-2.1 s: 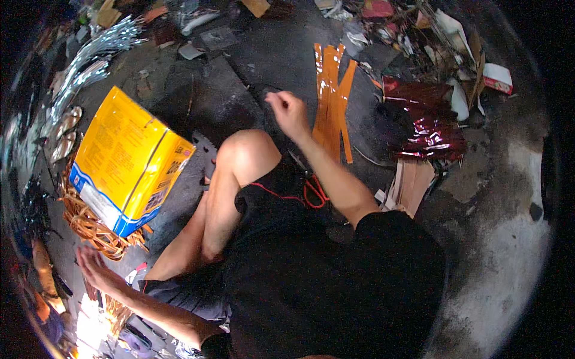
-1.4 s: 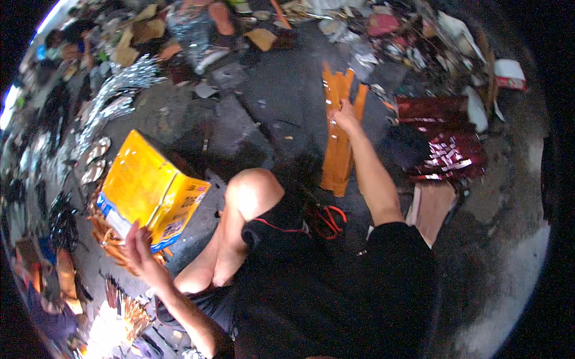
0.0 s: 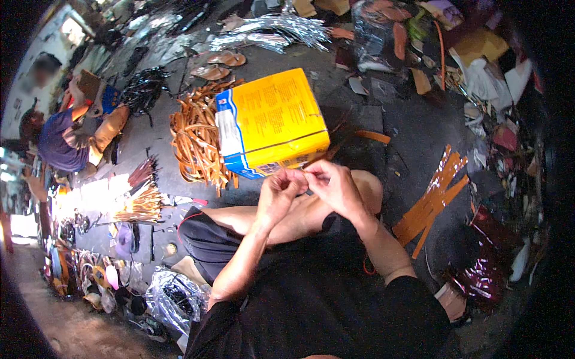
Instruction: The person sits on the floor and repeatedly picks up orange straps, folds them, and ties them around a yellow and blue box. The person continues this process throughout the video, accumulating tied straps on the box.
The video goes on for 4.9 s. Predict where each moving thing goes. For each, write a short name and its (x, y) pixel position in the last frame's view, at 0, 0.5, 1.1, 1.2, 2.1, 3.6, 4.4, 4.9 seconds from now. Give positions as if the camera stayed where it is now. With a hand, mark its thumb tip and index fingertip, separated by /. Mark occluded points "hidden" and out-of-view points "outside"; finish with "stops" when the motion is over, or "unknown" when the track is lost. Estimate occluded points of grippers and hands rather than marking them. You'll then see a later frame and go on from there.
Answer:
orange strap: (341, 142) (430, 151) (381, 84) (361, 122) stops
orange strap: hidden hidden hidden hidden (370, 123) (354, 153) (427, 151) (387, 127)
left hand: (300, 177)/(304, 178) (144, 199)/(143, 200) (310, 63)/(306, 50) (294, 93)/(293, 81) (361, 144)/(361, 139) (309, 164)/(307, 166) (210, 157)/(210, 163) (338, 142)/(340, 138)
right hand: (307, 177)/(310, 171) (459, 149)/(453, 147) (459, 106)/(449, 100) (453, 140)/(448, 139) (407, 151)/(401, 160) (316, 167)/(317, 164) (458, 131)/(447, 127) (418, 126)/(413, 127)

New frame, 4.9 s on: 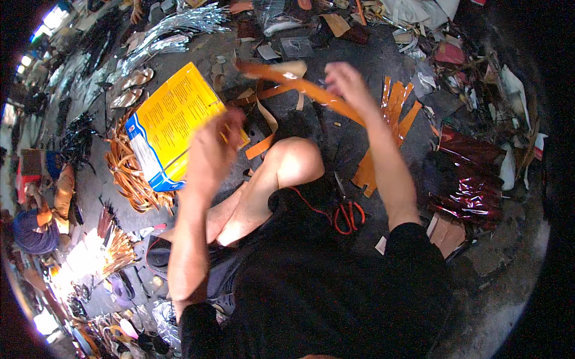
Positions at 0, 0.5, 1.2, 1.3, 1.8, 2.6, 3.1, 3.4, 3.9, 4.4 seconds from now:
orange strap: (296, 83) (297, 117) stops
orange strap: hidden hidden hidden (382, 138) (297, 110) (238, 123) (240, 125) (237, 121) (229, 159) (310, 68)
left hand: (235, 125)/(237, 120) (257, 147)/(248, 138) (274, 113)/(274, 104) (283, 127)/(286, 119) (263, 131)/(282, 131) (227, 161)/(232, 161) (234, 176)/(235, 173) (236, 173)/(233, 171) (137, 233)/(134, 239) (145, 130)/(150, 132)
right hand: (331, 69)/(327, 71) (322, 134)/(321, 134) (369, 132)/(380, 133) (375, 128)/(379, 131) (323, 63)/(320, 67) (239, 165)/(240, 155) (243, 178)/(245, 167) (241, 177)/(244, 168) (346, 74)/(341, 77) (362, 17)/(346, 16)

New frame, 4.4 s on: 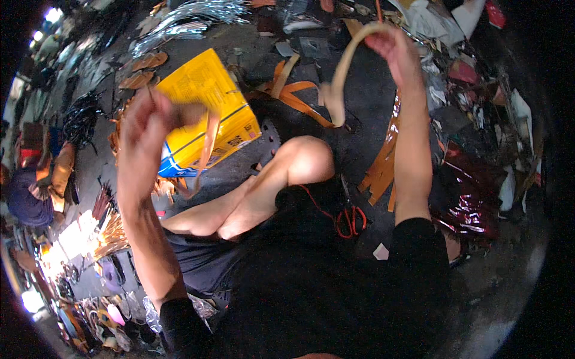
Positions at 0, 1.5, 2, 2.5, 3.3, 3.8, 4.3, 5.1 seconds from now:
orange strap: hidden hidden (393, 143) (308, 103) (279, 117) (275, 121) (280, 119) (260, 137)
left hand: (166, 108)/(170, 111) (231, 154)/(235, 146) (235, 158)/(240, 151) (248, 121)/(280, 118) (248, 164)/(246, 154) (241, 164)/(242, 164) (244, 163)/(247, 163) (135, 217)/(130, 222)
right hand: (393, 28)/(377, 25) (393, 139)/(403, 142) (398, 138)/(405, 139) (351, 103)/(350, 104) (254, 157)/(256, 154) (254, 162)/(253, 161) (258, 163)/(257, 157) (386, 90)/(382, 86)

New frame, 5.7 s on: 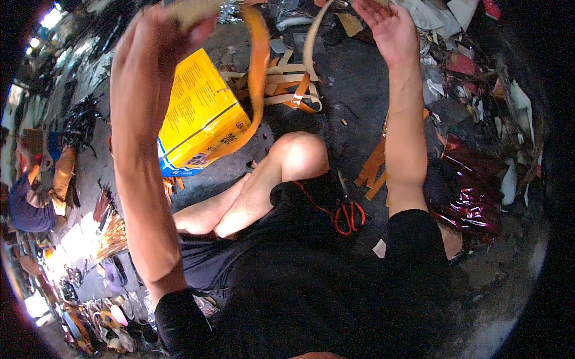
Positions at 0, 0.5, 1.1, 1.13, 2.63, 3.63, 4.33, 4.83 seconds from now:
orange strap: hidden hidden (393, 140) (390, 131) (271, 132) (351, 96) hidden hidden
left hand: (179, 27)/(192, 33) (198, 118)/(200, 108) (214, 151)/(218, 142) (215, 152)/(219, 144) (233, 169)/(238, 167) (125, 184)/(133, 185) (186, 111)/(184, 97) (209, 155)/(213, 148)
right hand: (395, 7)/(376, 1) (360, 126)/(363, 128) (390, 122)/(394, 123) (387, 118)/(390, 119) (244, 166)/(245, 161) (386, 69)/(376, 70) (336, 118)/(340, 121) (384, 132)/(392, 135)

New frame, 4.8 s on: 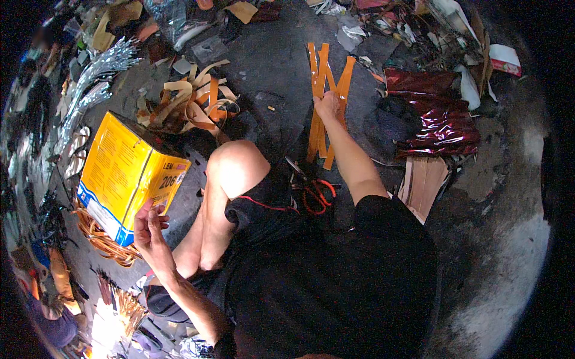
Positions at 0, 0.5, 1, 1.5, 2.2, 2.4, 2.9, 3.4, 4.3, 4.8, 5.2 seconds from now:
orange strap: (319, 99) (320, 91) (212, 122) (222, 128) (189, 186) (177, 160) (228, 71) hidden hidden hidden hidden
orange strap: hidden hidden (320, 93) (320, 93) (320, 93) (320, 93) (320, 93) (320, 93) (303, 89) (168, 163) (166, 168)
left hand: (151, 212)/(153, 202) (179, 195)/(178, 183) (171, 135)/(181, 126) (182, 182)/(185, 179) (170, 210)/(174, 213) (123, 275)/(127, 278) (89, 196)/(106, 200) (105, 180)/(102, 169) (184, 179)/(189, 169) (176, 147)/(160, 125) (180, 165)/(160, 141)
right hand: (315, 98)/(325, 97) (321, 74)/(319, 76) (249, 98)/(251, 98) (192, 182)/(191, 175) (199, 168)/(198, 168) (275, 61)/(266, 64) (269, 10)/(250, 16) (263, 99)/(266, 101) (296, 68)/(292, 75) (209, 135)/(204, 124) (193, 154)/(194, 155)

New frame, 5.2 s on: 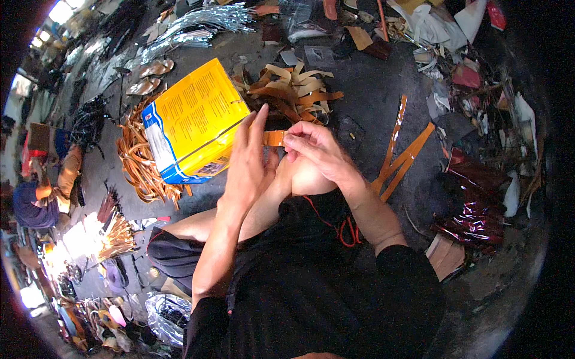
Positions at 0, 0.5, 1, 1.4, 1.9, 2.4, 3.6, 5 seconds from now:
orange strap: (276, 138) (252, 140) (376, 117) (287, 68) (321, 124) stops
orange strap: (394, 139) (394, 139) (394, 139) (391, 141) (389, 143) (328, 97) (258, 140) (314, 138)
left hand: (270, 142)/(267, 112) (176, 167)/(184, 176) (136, 178)/(146, 179) (196, 9)/(188, 1) (212, 135)/(213, 124) (311, 135)/(314, 130) (213, 157)/(217, 162) (202, 137)/(205, 128)
right hand: (289, 139)/(286, 141) (328, 107)/(315, 108) (400, 88)/(385, 89) (389, 47)/(371, 37) (386, 137)/(395, 141) (366, 104)/(360, 112) (307, 120)/(299, 125) (397, 151)/(411, 156)

